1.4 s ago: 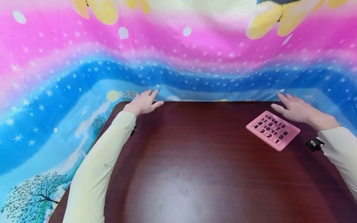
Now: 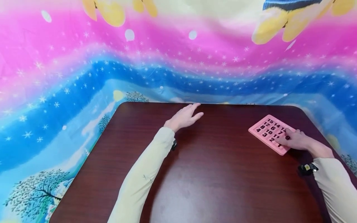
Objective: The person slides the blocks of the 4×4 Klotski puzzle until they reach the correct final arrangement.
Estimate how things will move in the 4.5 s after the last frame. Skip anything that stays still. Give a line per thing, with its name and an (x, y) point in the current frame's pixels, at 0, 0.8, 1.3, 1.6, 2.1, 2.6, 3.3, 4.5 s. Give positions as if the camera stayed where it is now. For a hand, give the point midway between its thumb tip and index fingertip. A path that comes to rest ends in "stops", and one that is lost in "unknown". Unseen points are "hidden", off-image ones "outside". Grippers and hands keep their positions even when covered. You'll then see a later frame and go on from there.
pink sliding number puzzle: (274, 134) (259, 137) (248, 140) (240, 142) (229, 145) (220, 148) (208, 156) (205, 160)
left hand: (204, 109) (220, 123) (229, 131) (231, 134) (224, 142) (212, 147) (196, 158) (192, 161)
right hand: (285, 135) (271, 140) (258, 140) (250, 141) (238, 144) (228, 146) (215, 154) (208, 161)

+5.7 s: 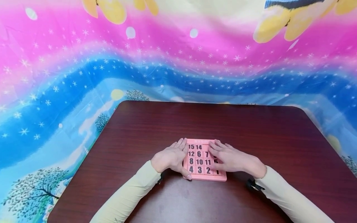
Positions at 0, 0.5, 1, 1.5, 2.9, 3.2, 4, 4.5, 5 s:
right hand: (211, 158) (201, 159) (201, 159) (208, 159) (194, 158) (198, 157) (196, 165) (195, 165) (194, 159)

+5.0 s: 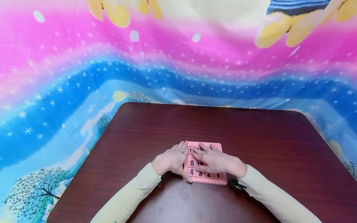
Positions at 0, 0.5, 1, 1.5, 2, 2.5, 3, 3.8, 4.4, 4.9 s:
right hand: (195, 161) (196, 165) (196, 176) (195, 169) (196, 169) (196, 187) (196, 185) (204, 184) (206, 190) (201, 190)

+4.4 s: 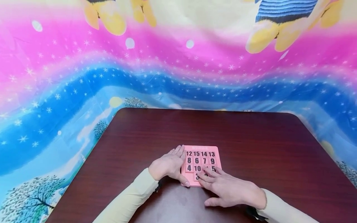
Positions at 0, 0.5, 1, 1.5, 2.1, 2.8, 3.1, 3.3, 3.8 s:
right hand: (203, 192) (198, 193) (196, 193) (211, 193) (210, 193) (205, 193) (210, 191) (215, 191) (219, 192)

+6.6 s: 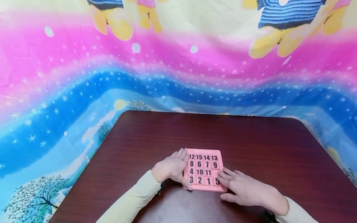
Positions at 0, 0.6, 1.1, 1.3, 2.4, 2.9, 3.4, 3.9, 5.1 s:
right hand: (220, 188) (217, 175) (218, 178) (218, 181) (214, 168) (215, 168) (216, 175) (216, 174) (211, 167)

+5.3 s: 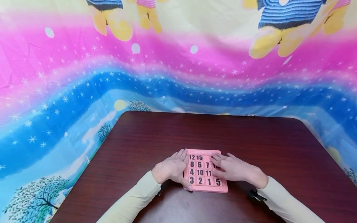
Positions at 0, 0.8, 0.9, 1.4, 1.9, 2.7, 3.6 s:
right hand: (213, 167) (203, 167) (202, 167) (200, 168) (209, 168) (198, 166) (197, 167)

